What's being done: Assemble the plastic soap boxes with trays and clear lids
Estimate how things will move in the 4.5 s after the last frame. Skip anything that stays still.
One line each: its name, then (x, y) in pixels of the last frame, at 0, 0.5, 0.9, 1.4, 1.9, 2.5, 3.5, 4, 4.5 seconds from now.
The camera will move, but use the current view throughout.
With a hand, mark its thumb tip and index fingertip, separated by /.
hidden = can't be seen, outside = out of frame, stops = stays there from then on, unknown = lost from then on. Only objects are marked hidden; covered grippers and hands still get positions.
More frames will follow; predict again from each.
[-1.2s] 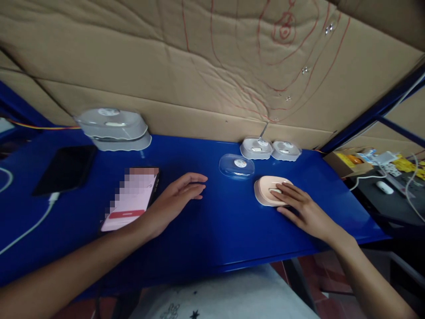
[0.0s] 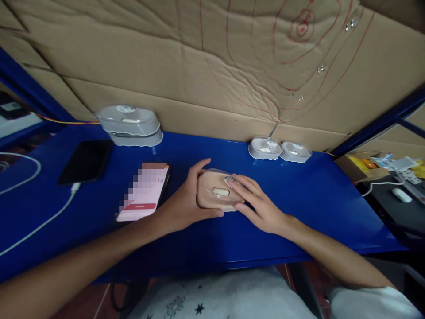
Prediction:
pink soap box shell: (218, 192) (220, 191) (272, 185) (322, 159) (282, 151) stops
gray soap box shell: (265, 151) (265, 151) (265, 151) (265, 151) (265, 151) (220, 185) (239, 171) (248, 162) (222, 185)
clear lid with sticker: (220, 186) (222, 186) (273, 181) (323, 155) (283, 147) stops
clear lid with sticker: (266, 144) (266, 144) (266, 144) (266, 144) (266, 144) (221, 179) (245, 163) stops
cream soap tray: (220, 191) (220, 190) (273, 186) (322, 159) (283, 152) stops
cream soap tray: (265, 149) (265, 149) (265, 149) (265, 149) (265, 149) (221, 184) (226, 205) (217, 191) (224, 185)
left hand: (225, 214)/(210, 160) (225, 210)/(211, 161) (221, 207)/(225, 178) (218, 210)/(226, 197) (217, 213)/(227, 201) (212, 199)/(212, 166) (219, 211)/(209, 163) (203, 174)/(212, 176) (207, 171)/(214, 171)
right hand: (237, 205)/(230, 180) (232, 213)/(227, 181) (285, 201)/(280, 181) (330, 165)/(328, 157) (287, 154)/(288, 140) (229, 201)/(224, 186) (251, 184)/(237, 183) (257, 177)/(241, 167) (228, 211)/(218, 188)

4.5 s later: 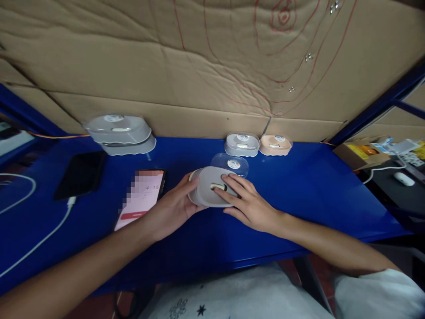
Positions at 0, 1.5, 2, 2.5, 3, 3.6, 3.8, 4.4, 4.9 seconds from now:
gray soap box shell: (214, 187) (212, 194) (212, 186) (214, 187) (214, 189) (260, 188) (297, 178) (290, 148) (286, 147)
gray soap box shell: (242, 146) (242, 146) (242, 146) (242, 146) (242, 146) (242, 146) (242, 146) (242, 146) (209, 151)
clear lid with sticker: (230, 165) (231, 167) (214, 180) (216, 182) (219, 193) (262, 184) (298, 174) (291, 143) (287, 142)
clear lid with sticker: (242, 140) (242, 140) (242, 140) (242, 140) (242, 140) (242, 140) (242, 140) (242, 140) (209, 145)
cream soap tray: (216, 187) (212, 193) (213, 186) (215, 187) (219, 186) (260, 188) (297, 179) (290, 148) (286, 146)
cream soap tray: (242, 145) (242, 145) (242, 145) (242, 145) (242, 145) (242, 145) (242, 145) (242, 145) (210, 151)
left hand: (200, 173)/(208, 172) (197, 177)/(208, 176) (194, 175)/(208, 173) (197, 172)/(211, 173) (209, 192)/(212, 175) (215, 198)/(213, 176) (216, 205)/(221, 187) (219, 209)/(225, 202) (211, 195)/(210, 170)
right hand: (226, 211)/(214, 189) (238, 177)/(239, 163) (230, 203)/(226, 171) (230, 209)/(223, 176) (230, 208)/(232, 173) (267, 206)/(262, 167) (301, 187)/(298, 163) (295, 151)/(294, 140) (219, 168)/(214, 150)

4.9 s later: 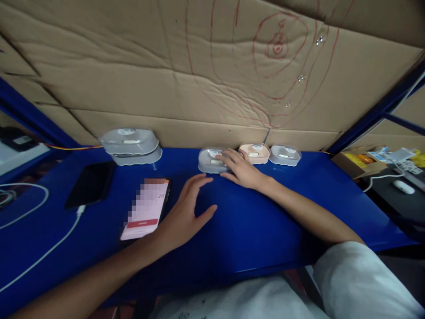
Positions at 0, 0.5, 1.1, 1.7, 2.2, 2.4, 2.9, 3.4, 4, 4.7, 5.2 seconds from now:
gray soap box shell: (212, 161) (231, 207) (228, 204) (243, 177) (247, 168) (235, 178) (222, 194) (223, 194) (226, 210) (225, 203) (224, 205)
clear lid with sticker: (213, 156) (228, 180) (222, 169) (222, 169) (222, 169) (222, 169) (222, 169) (222, 169) (239, 171) (226, 196) (225, 199)
cream soap tray: (215, 162) (231, 206) (228, 203) (230, 206) (221, 195) (220, 195) (223, 206) (225, 193) (226, 208) (225, 202) (224, 204)
left hand: (214, 203)/(213, 179) (217, 221)/(217, 185) (219, 216)/(216, 196) (217, 220)/(215, 182) (214, 205)/(203, 177) (216, 207)/(204, 178) (219, 210)/(208, 175) (219, 210)/(210, 177) (217, 232)/(217, 192) (217, 224)/(214, 185) (216, 226)/(218, 187)
right hand: (221, 177)/(216, 160) (242, 189)/(236, 179) (232, 228)/(225, 208) (257, 173)/(245, 181) (259, 167)/(247, 163) (245, 189)/(236, 179) (236, 210)/(222, 196) (235, 207)/(223, 189) (244, 182)/(242, 169) (243, 215)/(230, 192) (241, 219)/(227, 198)

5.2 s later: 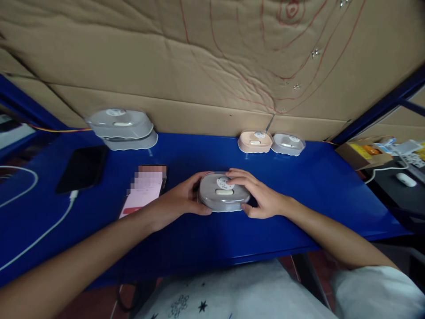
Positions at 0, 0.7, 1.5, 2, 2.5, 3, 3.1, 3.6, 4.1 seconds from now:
pink soap box shell: (255, 144) (255, 144) (255, 144) (255, 144) (225, 142) (223, 193) (223, 192) (222, 190) (233, 169)
gray soap box shell: (224, 193) (238, 196) (319, 158) (300, 147) stops
clear lid with sticker: (256, 137) (256, 137) (256, 137) (256, 137) (226, 136) (231, 166) (231, 160) (233, 155) (233, 155)
clear lid with sticker: (224, 187) (240, 190) (321, 155) (301, 142) (298, 142) stops
cream soap tray: (255, 143) (255, 143) (255, 143) (255, 143) (227, 142) (223, 192) (223, 191) (224, 204) (221, 191)
cream soap tray: (224, 192) (238, 194) (319, 159) (301, 148) (296, 147) stops
left hand: (215, 214)/(218, 175) (219, 210)/(220, 182) (215, 207)/(221, 196) (214, 209)/(223, 202) (215, 202)/(223, 184) (216, 208)/(216, 173) (216, 209)/(219, 176) (221, 213)/(213, 167) (219, 206)/(208, 166)
right hand: (240, 207)/(227, 186) (250, 219)/(234, 173) (319, 159)/(323, 151) (303, 158)/(306, 139) (233, 156)/(231, 136) (242, 178)/(238, 166) (244, 171)/(239, 162) (234, 201)/(226, 189) (247, 183)/(235, 175)

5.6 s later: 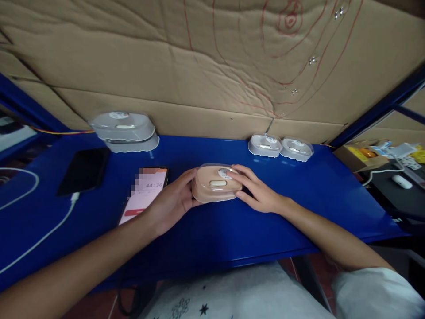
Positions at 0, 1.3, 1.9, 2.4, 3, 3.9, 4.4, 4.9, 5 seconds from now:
pink soap box shell: (216, 185) (228, 186) (322, 164) (292, 148) (280, 147) stops
gray soap box shell: (265, 147) (265, 147) (265, 147) (265, 147) (213, 162) (223, 191) (246, 159) (234, 167) (225, 181)
clear lid with sticker: (218, 179) (228, 181) (324, 161) (293, 144) (281, 142) stops
clear lid with sticker: (266, 142) (266, 142) (266, 142) (266, 142) (213, 157) (219, 159) stops
cream soap tray: (218, 184) (230, 185) (323, 164) (292, 149) (280, 146) stops
cream soap tray: (265, 146) (265, 146) (265, 146) (265, 146) (212, 161) (223, 195) (223, 195) (216, 184) (217, 196)
left hand: (200, 171)/(208, 170) (207, 176)/(212, 172) (214, 184)/(216, 183) (216, 189)/(218, 186) (210, 190)/(207, 167) (220, 206)/(215, 176) (221, 212)/(208, 164) (215, 189)/(199, 161) (218, 196)/(201, 162)
right hand: (236, 196)/(226, 173) (241, 200)/(228, 180) (332, 172)/(332, 161) (297, 153)/(296, 143) (217, 180)/(213, 168) (228, 218)/(221, 196) (263, 155)/(240, 162) (242, 189)/(235, 172) (237, 197)/(230, 177)

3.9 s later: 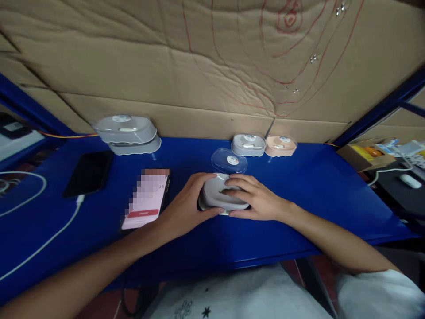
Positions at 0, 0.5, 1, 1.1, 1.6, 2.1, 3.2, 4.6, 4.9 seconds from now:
gray soap box shell: (223, 193) (246, 160) (234, 169) (225, 183) (216, 189) (218, 190) (216, 192) (262, 187) (316, 167)
clear lid with sticker: (229, 160) (229, 160) (229, 160) (229, 160) (229, 160) (234, 169) (221, 184) (263, 182) (318, 162)
cream soap tray: (224, 197) (224, 197) (216, 186) (217, 198) (217, 188) (220, 189) (220, 191) (262, 186) (316, 167)
left hand: (221, 207)/(216, 177) (223, 213)/(209, 166) (216, 190)/(200, 163) (219, 198)/(202, 164) (218, 197)/(208, 166) (218, 190)/(208, 172) (221, 203)/(208, 169) (219, 205)/(221, 182) (222, 208)/(225, 192)
right hand: (229, 219)/(222, 197) (264, 155)/(241, 163) (243, 191)/(236, 173) (238, 198)/(231, 179) (231, 223)/(215, 193) (235, 184)/(238, 169) (232, 214)/(225, 177) (268, 204)/(258, 176) (319, 173)/(318, 158)

